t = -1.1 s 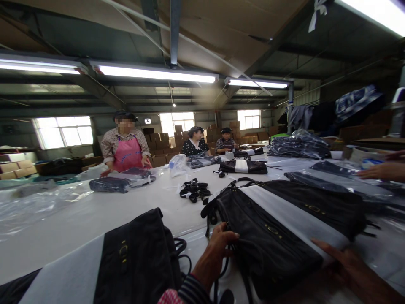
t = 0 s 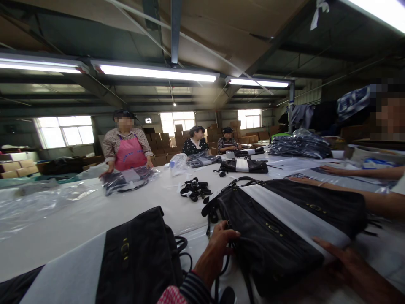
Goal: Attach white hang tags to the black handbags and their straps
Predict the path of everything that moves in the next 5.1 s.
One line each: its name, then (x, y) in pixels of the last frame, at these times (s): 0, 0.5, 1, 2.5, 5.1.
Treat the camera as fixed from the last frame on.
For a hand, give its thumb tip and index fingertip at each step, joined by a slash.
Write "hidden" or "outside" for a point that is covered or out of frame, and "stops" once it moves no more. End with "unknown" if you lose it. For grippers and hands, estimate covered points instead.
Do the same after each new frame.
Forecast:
black handbag bundle with white foam band: hidden hidden hidden (290, 211) (271, 205)
left hand: (238, 236)/(239, 225) (239, 235)/(239, 224) (238, 233)/(237, 223) (241, 223)/(239, 220) (254, 249)/(254, 240)

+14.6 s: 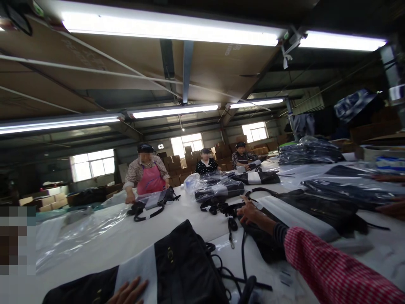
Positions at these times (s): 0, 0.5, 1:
right hand: (240, 209)/(241, 196) (220, 248)/(216, 228) (210, 269)/(204, 260)

